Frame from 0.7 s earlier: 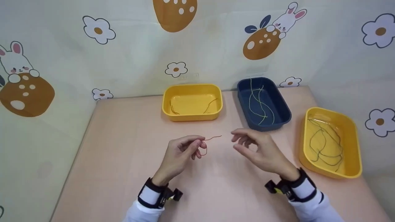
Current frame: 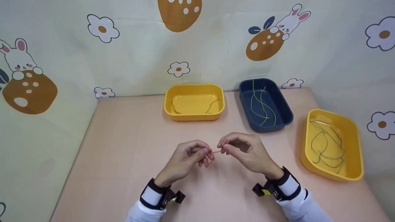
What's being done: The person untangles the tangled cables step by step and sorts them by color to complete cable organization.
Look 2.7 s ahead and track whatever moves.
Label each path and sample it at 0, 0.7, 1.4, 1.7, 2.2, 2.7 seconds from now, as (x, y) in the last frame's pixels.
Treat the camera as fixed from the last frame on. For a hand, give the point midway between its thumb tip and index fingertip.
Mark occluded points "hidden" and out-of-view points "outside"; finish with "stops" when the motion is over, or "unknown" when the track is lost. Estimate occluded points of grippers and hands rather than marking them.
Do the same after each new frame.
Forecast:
thin red cable: (213, 153) (208, 142) (213, 143) (213, 141) (206, 122) (201, 89)
left hand: (208, 153) (186, 145) (183, 152) (178, 150) (175, 140) (170, 133)
right hand: (221, 149) (232, 140) (240, 143) (242, 140) (230, 137) (221, 113)

